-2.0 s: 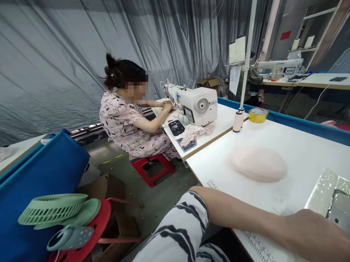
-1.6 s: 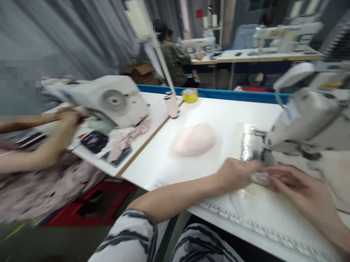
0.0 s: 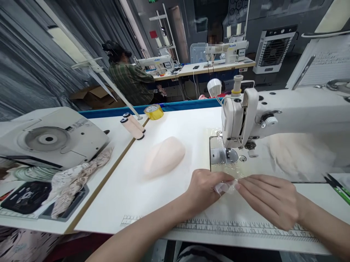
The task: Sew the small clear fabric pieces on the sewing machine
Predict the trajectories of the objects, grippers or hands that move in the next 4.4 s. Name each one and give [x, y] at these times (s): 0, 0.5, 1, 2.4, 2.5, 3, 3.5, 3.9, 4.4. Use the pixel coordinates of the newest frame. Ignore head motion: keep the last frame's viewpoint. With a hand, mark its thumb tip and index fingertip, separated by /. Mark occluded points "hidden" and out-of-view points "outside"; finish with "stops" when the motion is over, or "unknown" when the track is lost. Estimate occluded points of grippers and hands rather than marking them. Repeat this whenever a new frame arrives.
sheer pale pink fabric piece: [226, 188] [226, 178] [229, 169] [231, 164] [232, 164] [231, 164] [229, 168] [230, 167] [228, 162]
left hand: [233, 185]/[235, 183] [229, 182]/[226, 181] [227, 177]/[232, 171] [229, 173]/[232, 161] [229, 173]/[232, 161] [229, 173]/[232, 161] [234, 191]/[228, 174] [217, 167]/[227, 169] [230, 164]/[224, 170]
right hand: [250, 196]/[239, 194] [235, 173]/[235, 179] [234, 163]/[236, 168] [239, 168]/[232, 160] [239, 168]/[232, 160] [238, 167]/[232, 159] [240, 166]/[230, 164] [238, 163]/[234, 164] [237, 160]/[235, 162]

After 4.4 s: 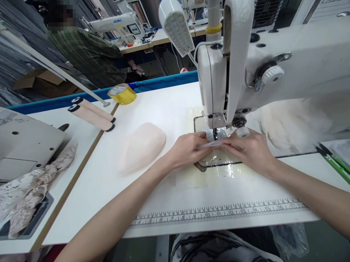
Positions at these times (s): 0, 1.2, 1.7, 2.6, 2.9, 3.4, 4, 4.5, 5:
left hand: [216, 148]/[211, 155] [207, 155]/[217, 147] [206, 154]/[215, 146] [207, 151]/[214, 142] [218, 164]/[211, 140] [201, 146]/[214, 142] [205, 151]/[217, 144] stops
right hand: [223, 143]/[222, 145] [223, 147]/[219, 143] [221, 149]/[218, 142] [222, 147]/[219, 138] [223, 146]/[221, 141] [224, 154]/[214, 154] [225, 144]/[224, 143] [223, 143]/[226, 144] [222, 151]/[222, 146]

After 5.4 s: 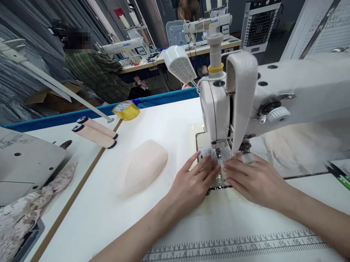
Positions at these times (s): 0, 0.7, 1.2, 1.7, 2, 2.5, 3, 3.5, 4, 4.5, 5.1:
sheer pale pink fabric piece: [220, 162] [220, 161] [219, 163] [219, 160] [219, 160] [224, 169] [199, 194] [159, 236] [139, 251] [153, 255] [145, 261]
left hand: [208, 177]/[222, 167] [210, 173]/[221, 164] [210, 171]/[218, 158] [213, 169]/[217, 156] [212, 164]/[216, 153] [226, 183]/[224, 161] unknown
right hand: [230, 174]/[226, 172] [228, 173]/[224, 166] [244, 166]/[224, 163] [241, 163]/[225, 161] [243, 161]/[225, 156] unknown

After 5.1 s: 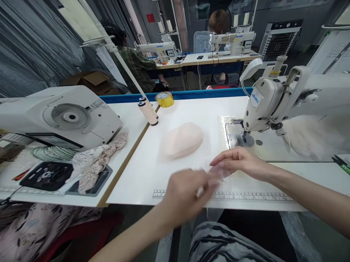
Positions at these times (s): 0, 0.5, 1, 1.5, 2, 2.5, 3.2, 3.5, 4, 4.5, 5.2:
sheer pale pink fabric piece: [215, 174] [185, 138] [187, 137] [187, 140] hidden hidden hidden hidden hidden hidden hidden
sheer pale pink fabric piece: hidden hidden hidden hidden hidden hidden [318, 135] [320, 136] [329, 146] [323, 184] [263, 164]
left hand: [222, 191]/[225, 177] [173, 129]/[175, 134] [177, 130]/[179, 124] [191, 122]/[194, 119] [197, 144]/[207, 132] [277, 171]/[285, 164] [317, 148]/[324, 141] [314, 151]/[318, 143] [315, 153]/[311, 147] [298, 155]/[289, 163] [270, 159]/[262, 169]
right hand: [217, 166]/[211, 168] [203, 140]/[193, 131] [200, 140]/[194, 127] [220, 145]/[205, 134] [294, 157]/[277, 153] [331, 148]/[319, 143] [326, 137]/[314, 130] [331, 135]/[316, 130] outside/[341, 142] [307, 168]/[333, 179] [265, 163]/[275, 170]

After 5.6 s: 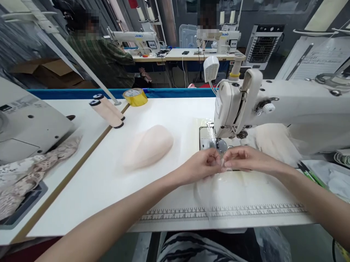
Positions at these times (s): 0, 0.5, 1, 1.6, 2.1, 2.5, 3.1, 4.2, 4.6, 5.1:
sheer pale pink fabric piece: [218, 179] [217, 169] [218, 171] [218, 171] [219, 171] [218, 171] [221, 167] [218, 162] [221, 156] [221, 154]
left hand: [227, 170]/[217, 166] [216, 161]/[215, 162] [216, 161]/[215, 163] [215, 162]/[216, 164] [217, 160]/[220, 160] [218, 161]/[217, 162] [217, 164]/[222, 157] [217, 170]/[219, 169] [217, 163]/[221, 157] [216, 161]/[221, 153]
right hand: [224, 163]/[225, 166] [223, 160]/[221, 162] [223, 161]/[221, 160] [224, 162]/[220, 161] [225, 164]/[220, 160] [224, 165]/[221, 162] [231, 167]/[224, 168] [224, 156]/[220, 159] [239, 151]/[232, 150] [231, 157]/[223, 147]

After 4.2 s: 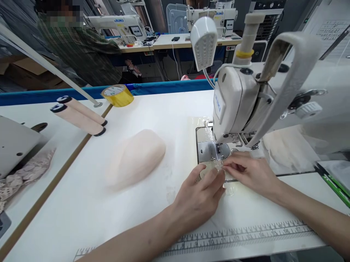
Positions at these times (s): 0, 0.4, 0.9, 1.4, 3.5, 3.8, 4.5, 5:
sheer pale pink fabric piece: [222, 173] [224, 164] [225, 162] [224, 160] hidden [226, 166] [227, 166] [225, 173]
left hand: [221, 184]/[224, 182] [220, 175]/[225, 166] [220, 171]/[224, 161] [220, 170]/[225, 160] unknown
right hand: [228, 164]/[224, 168] [246, 158]/[237, 155] [237, 164]/[226, 152] [235, 163]/[226, 152] unknown

